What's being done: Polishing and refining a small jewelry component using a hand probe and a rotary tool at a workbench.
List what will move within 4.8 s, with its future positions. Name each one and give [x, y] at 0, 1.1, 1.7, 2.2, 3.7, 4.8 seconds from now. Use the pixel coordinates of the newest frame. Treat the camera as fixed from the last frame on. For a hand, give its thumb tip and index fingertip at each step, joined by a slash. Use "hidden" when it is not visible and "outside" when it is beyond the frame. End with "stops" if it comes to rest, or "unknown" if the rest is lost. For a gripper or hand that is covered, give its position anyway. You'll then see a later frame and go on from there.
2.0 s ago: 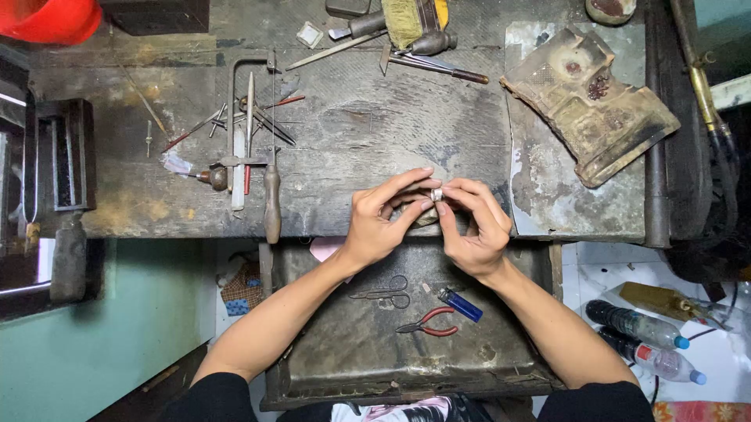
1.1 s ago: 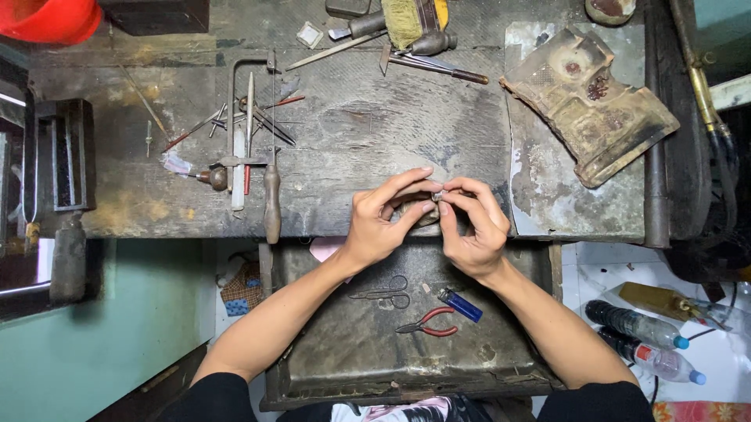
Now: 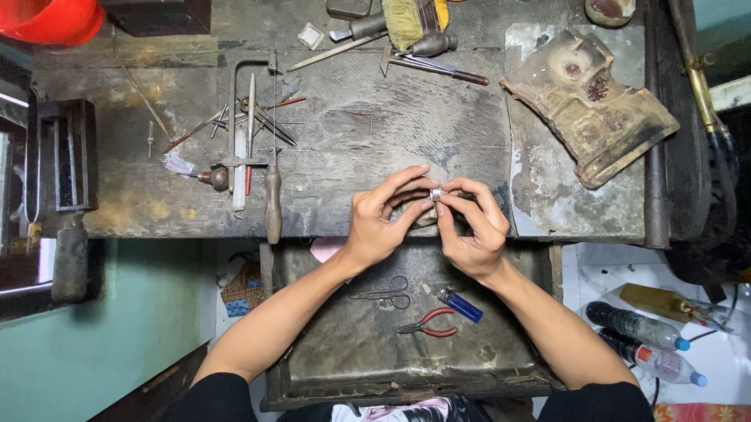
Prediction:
left hand: [432, 201]/[427, 168] [433, 203]/[430, 173] [429, 200]/[431, 193] stops

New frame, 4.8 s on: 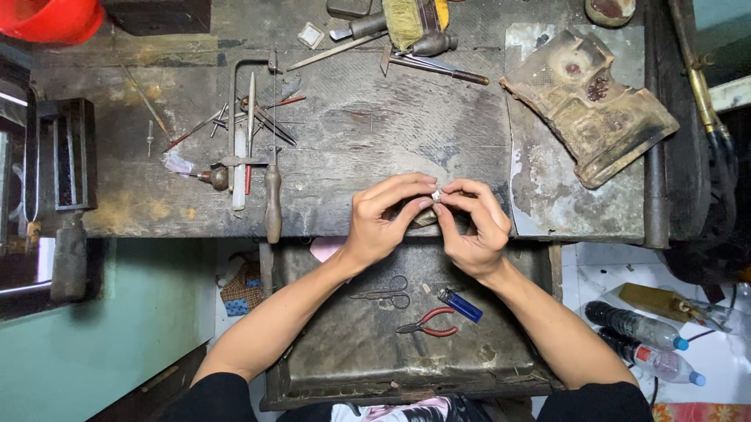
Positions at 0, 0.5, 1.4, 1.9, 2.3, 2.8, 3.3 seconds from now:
small silver ring: [437, 195] [436, 195] [433, 197] [425, 197] [419, 196] hidden hidden
red-handled needle file: [250, 131] [250, 131] [250, 131] [250, 131] [250, 131] [250, 131] [249, 155]
left hand: [429, 197]/[436, 190] [434, 201]/[438, 190] [432, 205]/[432, 183] [428, 201]/[426, 190] [422, 201]/[419, 191] [423, 206]/[412, 196] [418, 201]/[409, 191]
right hand: [437, 198]/[440, 197] [440, 199]/[439, 198] [443, 202]/[438, 200] [452, 135]/[444, 128] [386, 80]/[368, 76] [274, 108]/[262, 111] [252, 128]/[250, 128]

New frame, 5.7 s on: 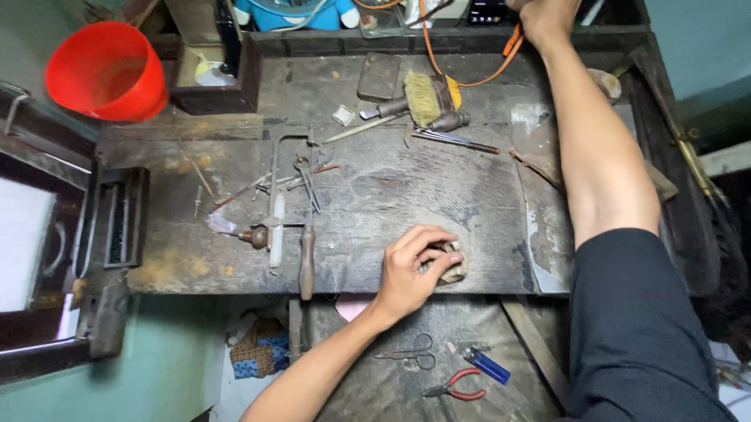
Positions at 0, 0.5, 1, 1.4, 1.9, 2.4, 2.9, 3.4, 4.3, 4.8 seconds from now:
small silver ring: [453, 246] [451, 246] [453, 246] [450, 253] [455, 252] [456, 254] [461, 264] stops
red-handled needle file: hidden hidden hidden [663, 216] [532, 314] [484, 308] [474, 298] [460, 304] [462, 277] [458, 297]
left hand: [457, 256]/[454, 243] [455, 253]/[453, 240] [459, 255]/[457, 240] [453, 259]/[453, 244] [457, 262]/[454, 244] [458, 264]/[456, 248] [464, 271]/[459, 261] [463, 271]/[452, 259] [459, 271]/[453, 249] [464, 265]/[451, 253]

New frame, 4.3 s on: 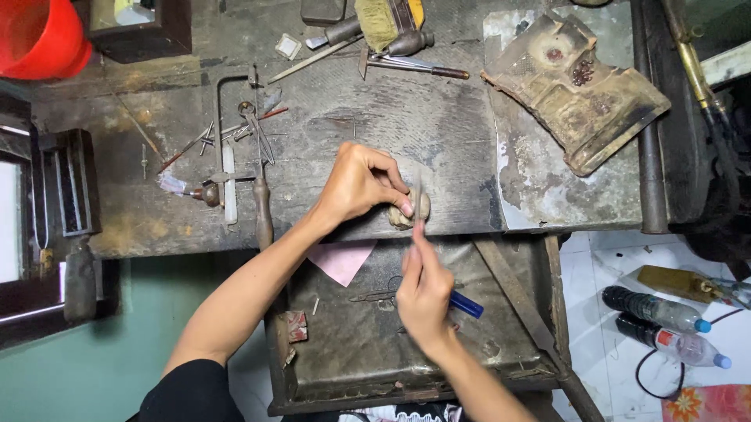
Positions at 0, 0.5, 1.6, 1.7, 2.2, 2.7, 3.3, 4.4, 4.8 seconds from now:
red-handled needle file: [418, 218] [416, 239] [418, 209] [419, 210] [415, 236] [413, 249] [417, 223] [415, 243] [418, 234]
right hand: [415, 254]/[411, 229] [405, 268]/[411, 244] [410, 245]/[408, 222] [411, 249]/[410, 226] [408, 264]/[408, 242] [403, 278]/[410, 254] [412, 261]/[413, 234] [408, 273]/[405, 254] [412, 266]/[410, 244]

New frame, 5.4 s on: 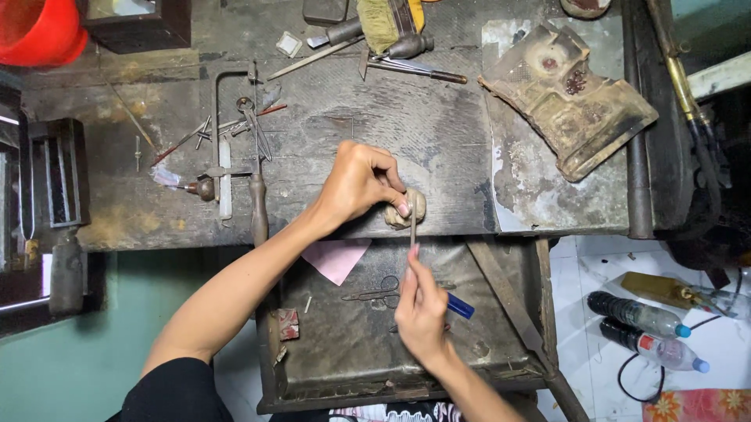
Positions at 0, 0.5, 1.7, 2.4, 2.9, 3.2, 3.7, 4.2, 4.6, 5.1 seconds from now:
red-handled needle file: [413, 243] [413, 231] [414, 245] [414, 228] [411, 242] [412, 205] [441, 237] [429, 221] [424, 231] [424, 228]
left hand: [417, 206]/[401, 194] [412, 214]/[403, 190] [418, 206]/[398, 193] [414, 213]/[403, 189] [411, 214]/[402, 191] [411, 214]/[405, 192] [410, 211]/[412, 202] [401, 211]/[397, 206] [404, 207]/[404, 205] [407, 213]/[412, 210]
right hand: [406, 275]/[405, 252] [413, 260]/[404, 243] [409, 275]/[410, 252] [409, 262]/[407, 243] [405, 270]/[402, 253] [418, 244]/[414, 221] [446, 254]/[449, 228] [436, 252]/[434, 228] stops

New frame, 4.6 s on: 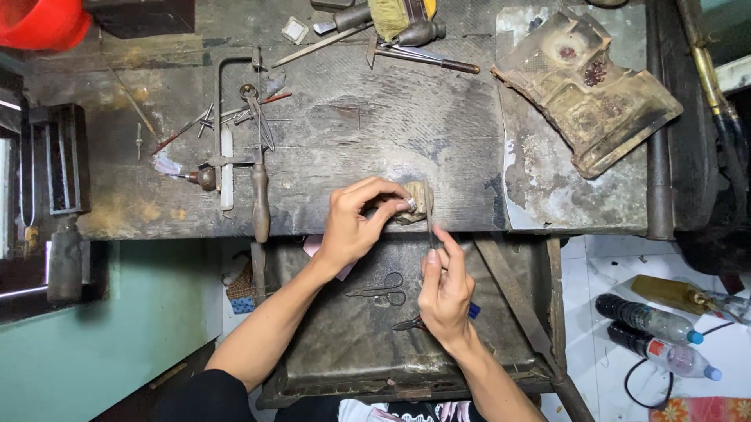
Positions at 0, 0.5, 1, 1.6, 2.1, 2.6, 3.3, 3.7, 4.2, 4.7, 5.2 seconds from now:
red-handled needle file: [429, 227] [430, 224] [435, 221] [436, 220] [436, 220] [412, 246] [420, 200] [418, 191] [417, 202] [418, 215] [412, 236]
left hand: [409, 201]/[409, 199] [412, 207]/[417, 204] [409, 204]/[414, 200] [421, 208]/[414, 193] [417, 211]/[411, 195] [416, 210]/[394, 203] [409, 207]/[394, 194] stops
right hand: [437, 255]/[437, 228] [439, 254]/[440, 227] [442, 253]/[443, 226] [441, 256]/[442, 230] [440, 257]/[440, 231] [402, 274]/[401, 257] [411, 244]/[407, 222] [416, 239]/[410, 216] [411, 243]/[406, 223] [403, 255]/[407, 228] [401, 269]/[402, 243]

